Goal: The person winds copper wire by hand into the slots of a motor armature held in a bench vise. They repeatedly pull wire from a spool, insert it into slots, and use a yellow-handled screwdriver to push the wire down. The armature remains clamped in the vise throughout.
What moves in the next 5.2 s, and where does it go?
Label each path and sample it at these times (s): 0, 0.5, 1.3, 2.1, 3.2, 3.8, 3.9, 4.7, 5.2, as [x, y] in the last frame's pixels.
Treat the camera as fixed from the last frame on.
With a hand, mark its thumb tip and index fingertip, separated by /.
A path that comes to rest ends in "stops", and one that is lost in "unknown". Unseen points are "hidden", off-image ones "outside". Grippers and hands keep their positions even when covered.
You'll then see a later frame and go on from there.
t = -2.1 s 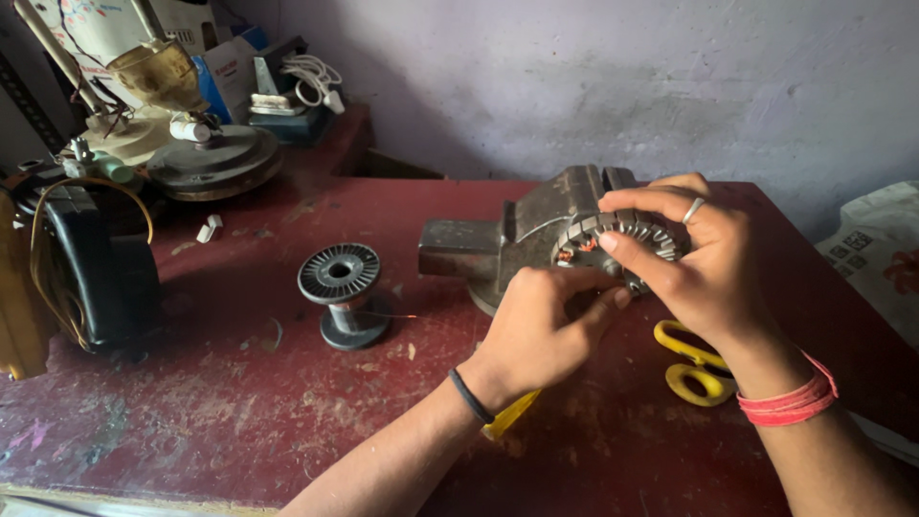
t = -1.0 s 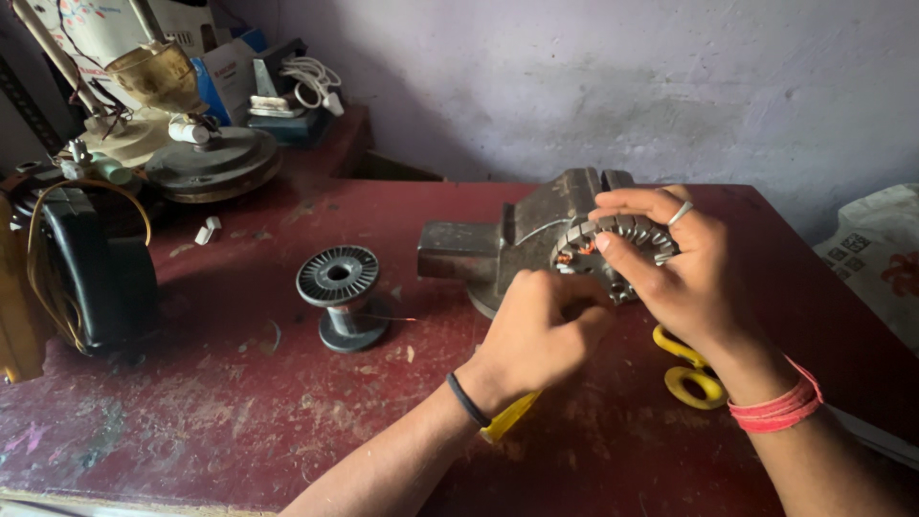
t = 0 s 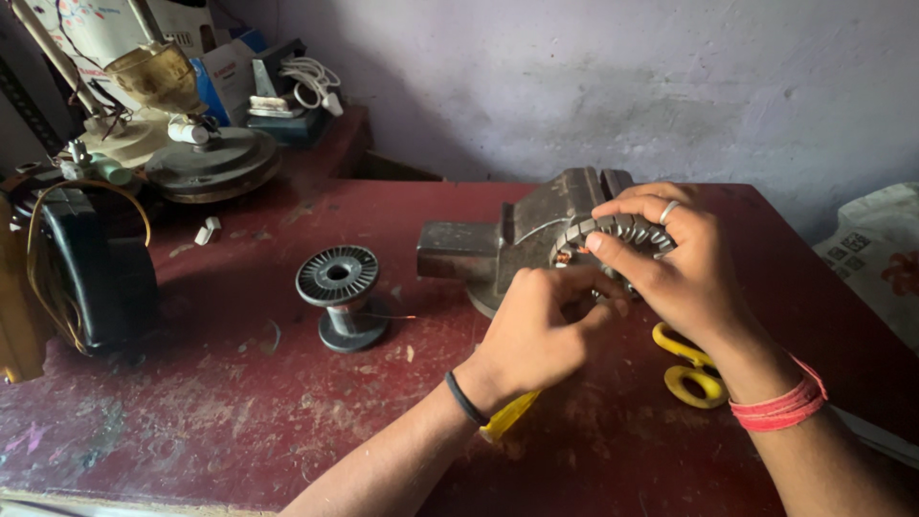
left hand: [604, 314]/[617, 310] [608, 336]/[613, 321] [598, 337]/[608, 324] [606, 345]/[611, 336] [595, 352]/[604, 344] stops
right hand: [595, 243]/[601, 217] [599, 248]/[602, 220] [617, 241]/[649, 186] [612, 242]/[644, 181] [598, 246]/[624, 180] [601, 241]/[621, 179] [602, 240]/[621, 182] [607, 240]/[626, 192] [604, 240]/[630, 190]

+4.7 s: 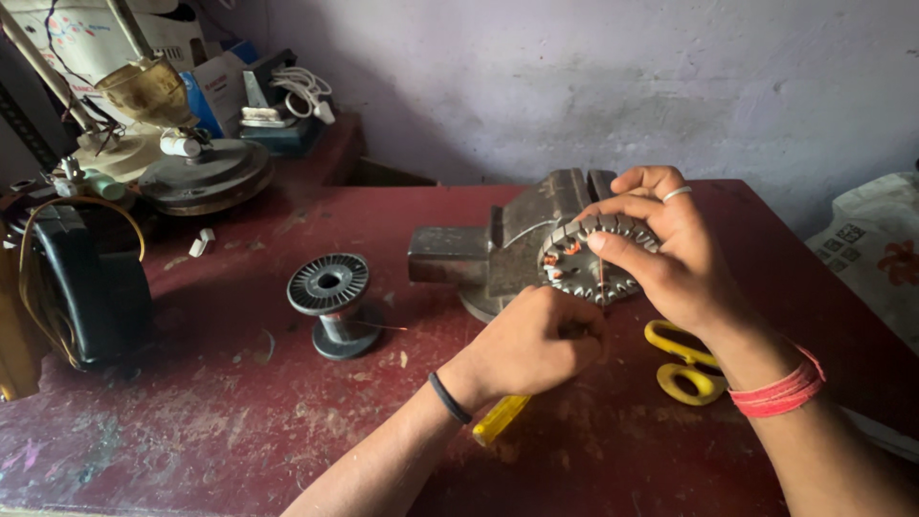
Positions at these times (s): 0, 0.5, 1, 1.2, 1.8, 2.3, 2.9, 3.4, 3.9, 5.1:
thin copper wire: [602, 284] [603, 284] [601, 283] [602, 284] [595, 283] [582, 273] [585, 277] [592, 256] [591, 227] [593, 230]
left hand: [592, 352]/[601, 347] [594, 353]/[601, 347] [592, 353]/[600, 352] [592, 353]/[601, 350] [583, 355]/[596, 360] [570, 312]/[584, 316] [586, 292]/[595, 243] [590, 278]/[590, 247] [592, 272]/[584, 246] [579, 266]/[591, 230]
right hand: [598, 240]/[616, 191] [595, 240]/[619, 190] [601, 242]/[620, 187] [603, 239]/[622, 188] [617, 248]/[619, 196] [595, 261]/[597, 250] [598, 284]/[597, 278] [601, 265]/[603, 256] [601, 223]/[608, 210] [603, 236]/[608, 225]

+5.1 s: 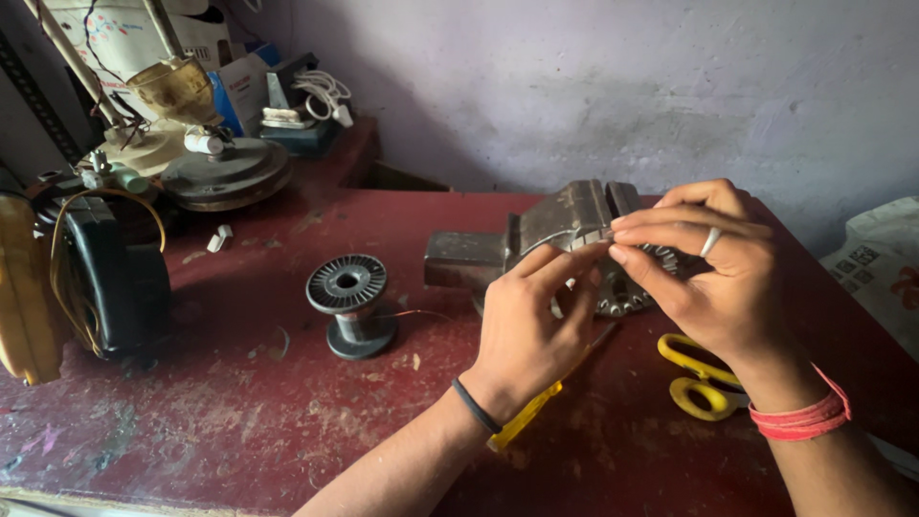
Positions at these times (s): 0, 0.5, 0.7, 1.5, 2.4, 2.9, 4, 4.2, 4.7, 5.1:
thin copper wire: [609, 241] [604, 243] [599, 247] [598, 259] [598, 261] [604, 265] [613, 285] [613, 282] [607, 287] [601, 290]
left hand: [593, 277]/[606, 241] [593, 276]/[597, 252] [593, 270]/[591, 256] [606, 285]/[598, 271] [601, 287]/[603, 267] [614, 292]/[613, 273] [617, 308]/[620, 289] [614, 304]/[615, 284] [609, 312]/[613, 289] [603, 313]/[611, 305]
right hand: [618, 247]/[623, 237] [610, 250]/[610, 223] [606, 253]/[608, 222] [613, 251]/[610, 214] [608, 255]/[608, 227] [612, 251]/[609, 225] [597, 259]/[610, 220] [603, 251]/[620, 212] [604, 258]/[613, 228] [605, 264]/[614, 231]

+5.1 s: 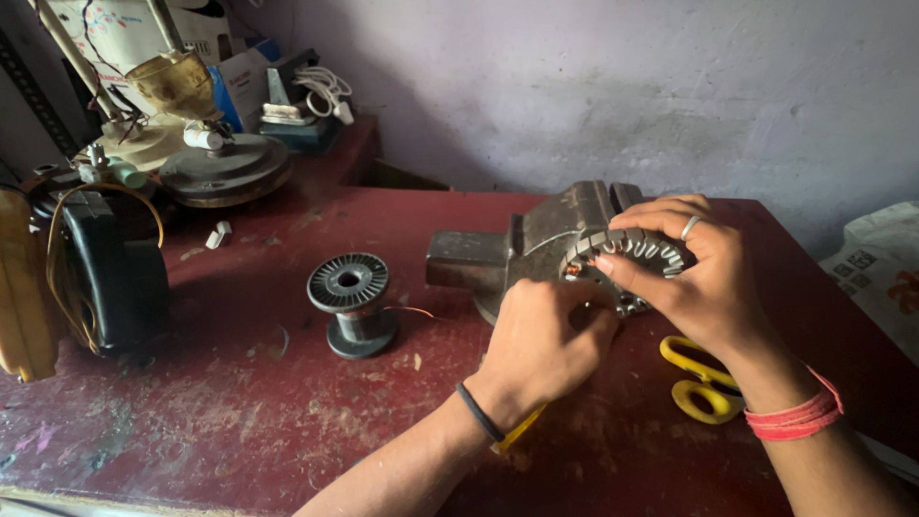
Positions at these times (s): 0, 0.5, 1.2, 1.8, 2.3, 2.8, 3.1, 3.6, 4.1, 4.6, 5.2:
thin copper wire: [603, 292] [601, 291] [604, 295] [609, 305] [611, 310] [608, 319] [609, 320] [608, 320] [601, 304] [587, 285] [582, 302]
left hand: [605, 315]/[612, 306] [597, 314]/[601, 308] [596, 319]/[597, 315] [598, 345]/[609, 337] [599, 351]/[608, 343] [600, 347]/[611, 340] [600, 348]/[611, 339] [601, 354]/[611, 341] [599, 371]/[605, 355] [571, 345]/[569, 340] [590, 304]/[602, 262]
right hand: [607, 265]/[616, 232] [627, 255]/[621, 227] [612, 257]/[638, 197] [606, 263]/[642, 191] [610, 271]/[646, 201] [595, 278]/[641, 184] [597, 283]/[639, 184] [591, 287]/[632, 186] [610, 269]/[628, 197] [594, 286]/[594, 266] [589, 323]/[595, 310]

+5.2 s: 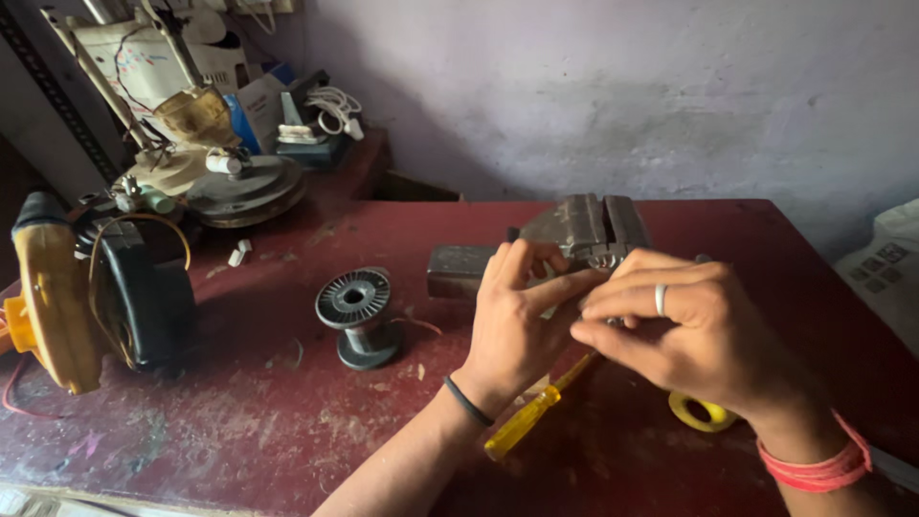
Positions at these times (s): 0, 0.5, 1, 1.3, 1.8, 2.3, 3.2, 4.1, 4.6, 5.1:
thin copper wire: [580, 310] [596, 267] [604, 278] [608, 276] [606, 279] [597, 270] [595, 277] [604, 291] stops
left hand: [590, 312]/[599, 270] [590, 283]/[586, 274] [612, 311]/[612, 286] [611, 314]/[614, 285] [610, 310]/[610, 281] [603, 288]/[586, 276] [609, 299]/[601, 281] [606, 321]/[614, 304] [609, 328]/[618, 309] [609, 331]/[614, 308]
right hand: [586, 332]/[590, 319] [609, 273]/[612, 250] [617, 266]/[620, 237] [622, 267]/[620, 233] [619, 272]/[618, 236] [613, 265]/[618, 242] [615, 274]/[617, 247] [627, 268]/[638, 212] [621, 268]/[650, 206] [618, 263]/[617, 242]

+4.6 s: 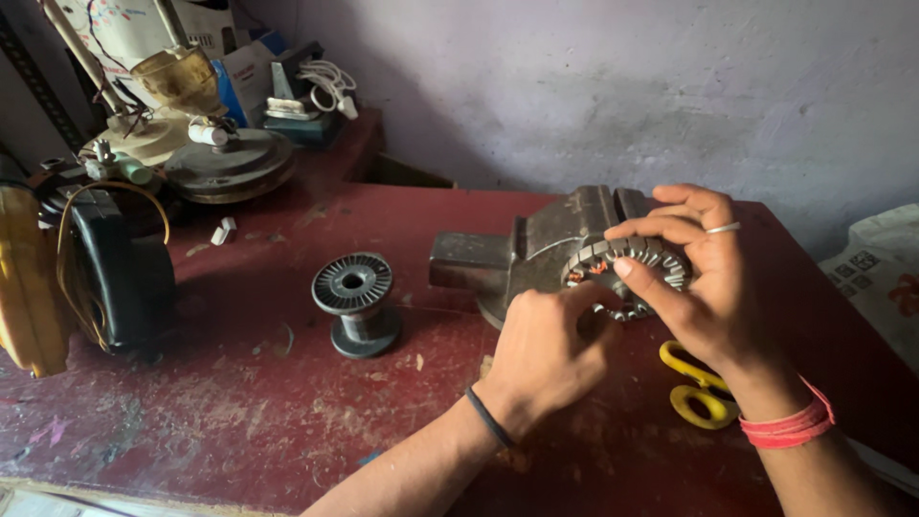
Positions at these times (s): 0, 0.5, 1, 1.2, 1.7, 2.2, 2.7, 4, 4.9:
black wire spool: [356, 303] [356, 303] [356, 303] [356, 303] [356, 303] [356, 303] [356, 303] [356, 303] [390, 291]
thin copper wire: [606, 287] [608, 290] [606, 296] [427, 302] [427, 302] [427, 302] [427, 302] [615, 313] [609, 300]
left hand: [610, 323]/[619, 305] [610, 326]/[615, 304] [611, 326]/[609, 311] [585, 294]/[578, 278] [597, 275]/[569, 218] [599, 272]/[573, 214] [615, 267]/[582, 191] [615, 257]/[580, 223] [407, 283]/[403, 252]
right hand: [624, 263]/[656, 202] [621, 259]/[621, 237] [619, 262]/[639, 209] [613, 265]/[635, 205] [607, 267]/[640, 189] [620, 263]/[649, 190] [649, 242]/[683, 192] [616, 310]/[627, 323] [617, 294]/[626, 310]

